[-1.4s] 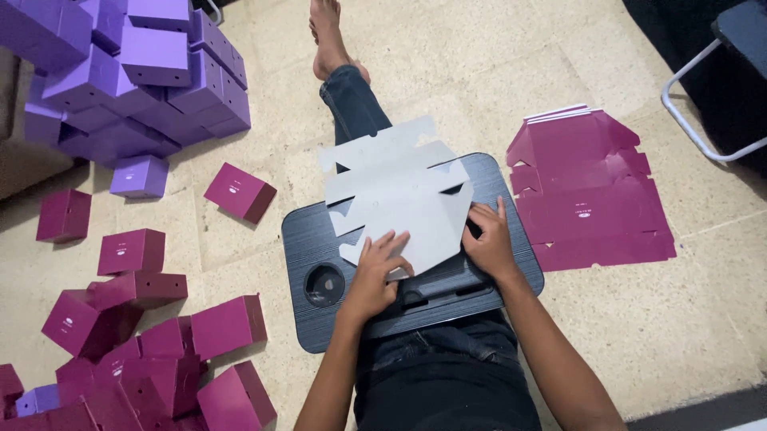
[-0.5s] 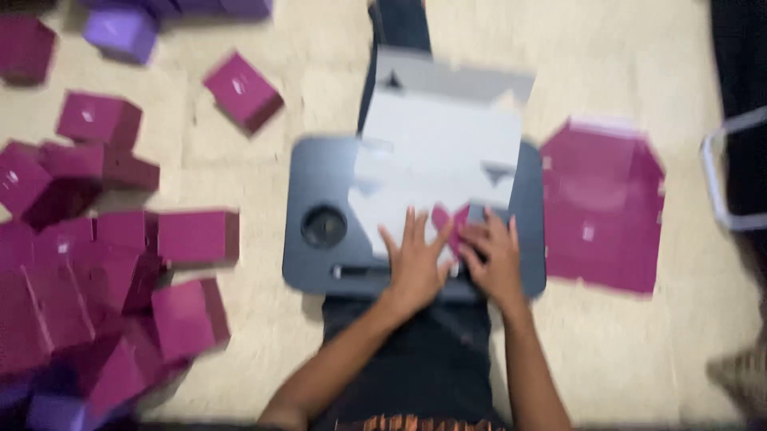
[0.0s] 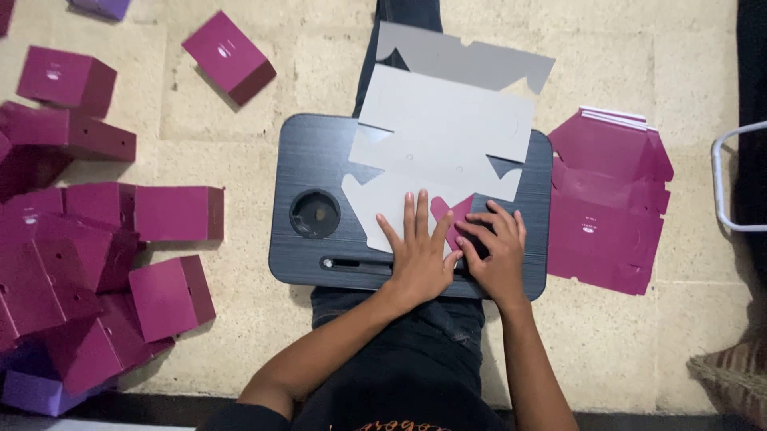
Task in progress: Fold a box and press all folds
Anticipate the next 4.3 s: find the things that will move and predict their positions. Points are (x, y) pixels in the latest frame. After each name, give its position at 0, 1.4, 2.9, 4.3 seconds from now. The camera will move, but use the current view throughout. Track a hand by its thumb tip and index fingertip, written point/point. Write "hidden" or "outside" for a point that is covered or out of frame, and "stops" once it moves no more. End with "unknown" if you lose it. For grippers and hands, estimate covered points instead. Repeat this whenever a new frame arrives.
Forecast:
grey and magenta cardboard box blank: (441, 144) (436, 155) (439, 154) (460, 157)
left hand: (459, 255)/(450, 216) (459, 260)/(446, 221) (459, 258)/(450, 214) (449, 240)/(457, 209)
right hand: (456, 237)/(457, 227) (460, 228)/(468, 231) (461, 224)/(471, 216) (445, 264)/(453, 233)

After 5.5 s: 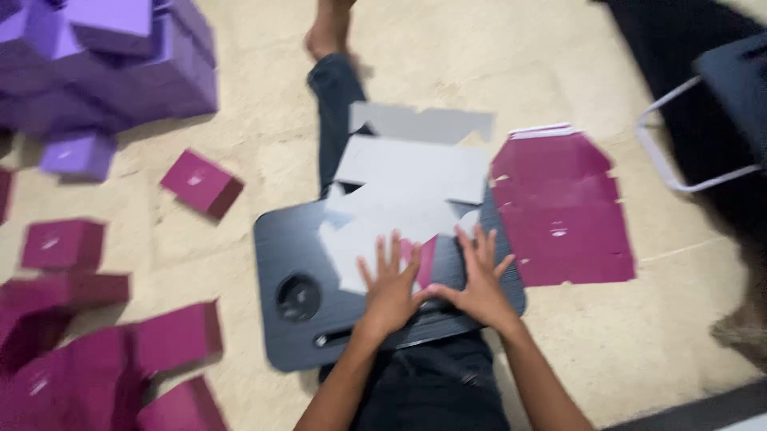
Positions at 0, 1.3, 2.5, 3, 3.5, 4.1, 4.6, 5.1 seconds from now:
grey and magenta cardboard box blank: (407, 195) (407, 208) (406, 215) (402, 217) (403, 212) (402, 210) (407, 204) (389, 205)
left hand: (438, 291)/(419, 246) (419, 293)/(427, 241) (421, 296)/(424, 242) (416, 307)/(422, 243) (426, 314)/(422, 238) (427, 322)/(420, 236) (435, 269)/(422, 233) (424, 211)/(419, 189)
right hand: (425, 292)/(457, 226) (423, 290)/(426, 252) (423, 290)/(428, 254) (420, 299)/(425, 248) (423, 297)/(432, 229) (417, 295)/(431, 229) (419, 291)/(431, 231) (394, 293)/(413, 243)

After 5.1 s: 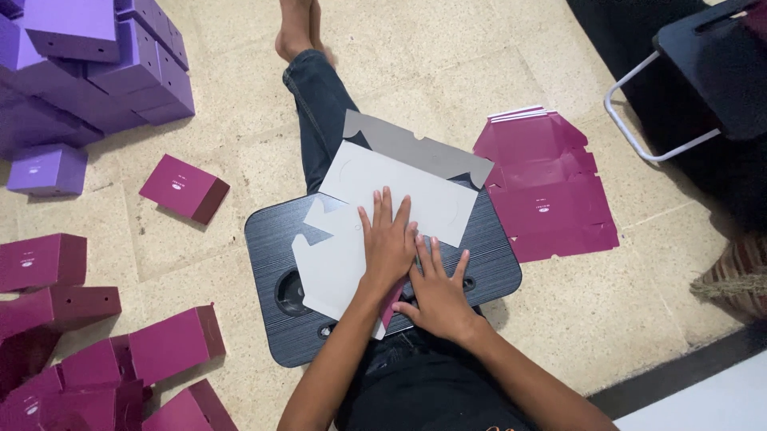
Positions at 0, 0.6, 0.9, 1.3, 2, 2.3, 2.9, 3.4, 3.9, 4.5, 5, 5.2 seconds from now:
right hand: (390, 306)/(406, 254) (402, 297)/(409, 263) (402, 292)/(410, 266) (404, 274)/(412, 236) (401, 273)/(412, 232) (403, 277)/(411, 236) (408, 277)/(416, 206) (413, 250)/(426, 179) (416, 259)/(418, 228) (403, 280)/(413, 232) (402, 286)/(419, 211) (406, 286)/(414, 204)

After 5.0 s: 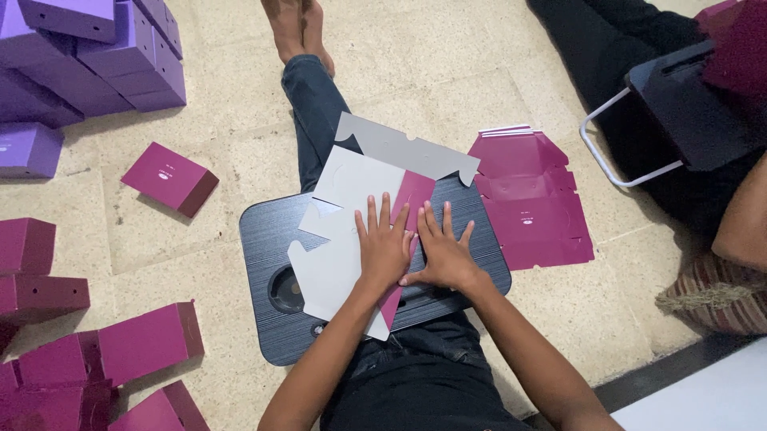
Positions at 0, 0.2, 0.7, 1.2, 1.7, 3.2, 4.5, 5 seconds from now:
left hand: (414, 233)/(407, 204) (413, 233)/(408, 205) (412, 230)/(407, 203) (412, 227)/(408, 203) (418, 239)/(407, 203) (426, 240)/(410, 204) (427, 257)/(418, 219) (427, 257)/(419, 220)
right hand: (400, 286)/(419, 213) (403, 286)/(414, 206) (400, 285)/(411, 204) (398, 284)/(410, 204) (400, 274)/(401, 224) (432, 216)/(442, 201) (432, 217)/(438, 205) (429, 220)/(436, 205)

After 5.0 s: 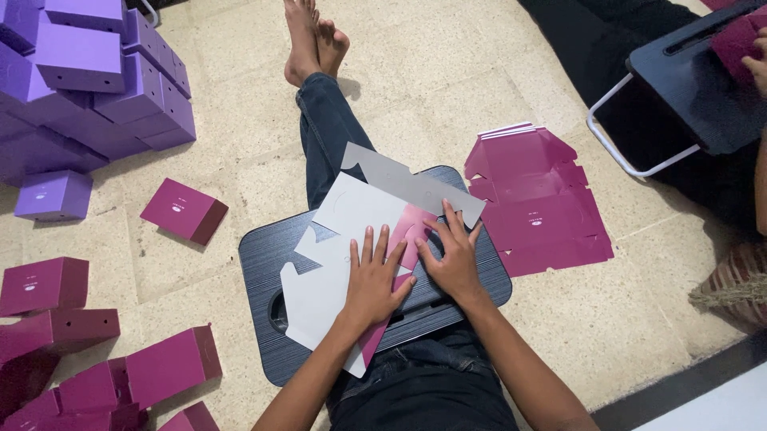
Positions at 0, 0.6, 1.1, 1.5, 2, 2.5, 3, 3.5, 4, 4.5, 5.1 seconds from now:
grey and magenta cardboard box blank: (366, 253) (366, 254) (351, 258) (339, 264) (334, 264) (330, 273) (328, 272) (326, 271) (328, 274) (350, 282) (353, 280)
left hand: (417, 278)/(407, 240) (417, 281)/(407, 242) (400, 293)/(401, 253) (398, 296)/(394, 263) (429, 293)/(422, 263) (431, 296)/(419, 255) (429, 294)/(421, 260) (427, 287)/(418, 258) (427, 287)/(418, 262) (431, 251)/(431, 240) (424, 240)/(427, 215)
right hand: (415, 240)/(422, 224) (416, 244)/(425, 226) (399, 273)/(400, 248) (402, 263)/(403, 238) (413, 252)/(410, 241) (424, 249)/(407, 237) (424, 255)/(398, 248) (418, 247)/(420, 222) (422, 245)/(436, 199) (434, 220)/(439, 199) (431, 239)/(430, 222)

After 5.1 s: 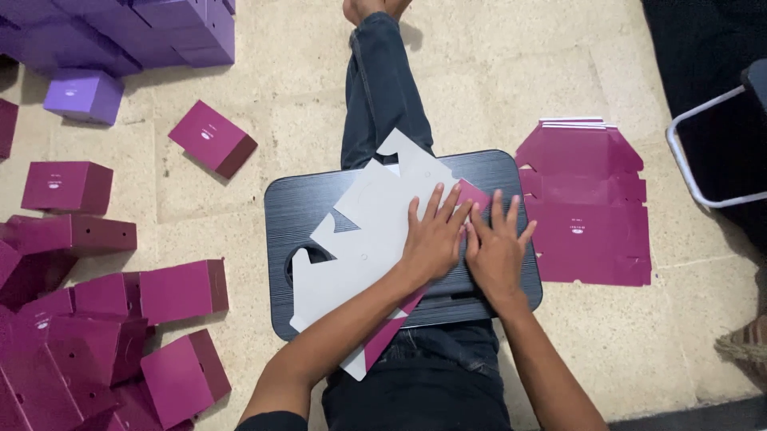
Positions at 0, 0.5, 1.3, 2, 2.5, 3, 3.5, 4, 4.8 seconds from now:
grey and magenta cardboard box blank: (376, 251) (370, 245) (368, 217) (364, 227) (353, 250) (349, 259) (347, 261) (348, 233) (371, 204)
left hand: (462, 228)/(471, 201) (447, 216)/(460, 194) (431, 171)/(452, 150) (433, 186)/(450, 167) (426, 218)/(445, 201) (418, 221)/(439, 205) (435, 228)/(440, 202) (434, 255)/(449, 240) (450, 283)/(450, 241)
right hand: (468, 228)/(471, 209) (435, 251)/(442, 219) (373, 347)/(379, 297) (373, 358)/(367, 303) (394, 328)/(396, 281) (413, 298)/(418, 255) (442, 240)/(450, 204) (442, 280)/(464, 249) (443, 323)/(452, 292)

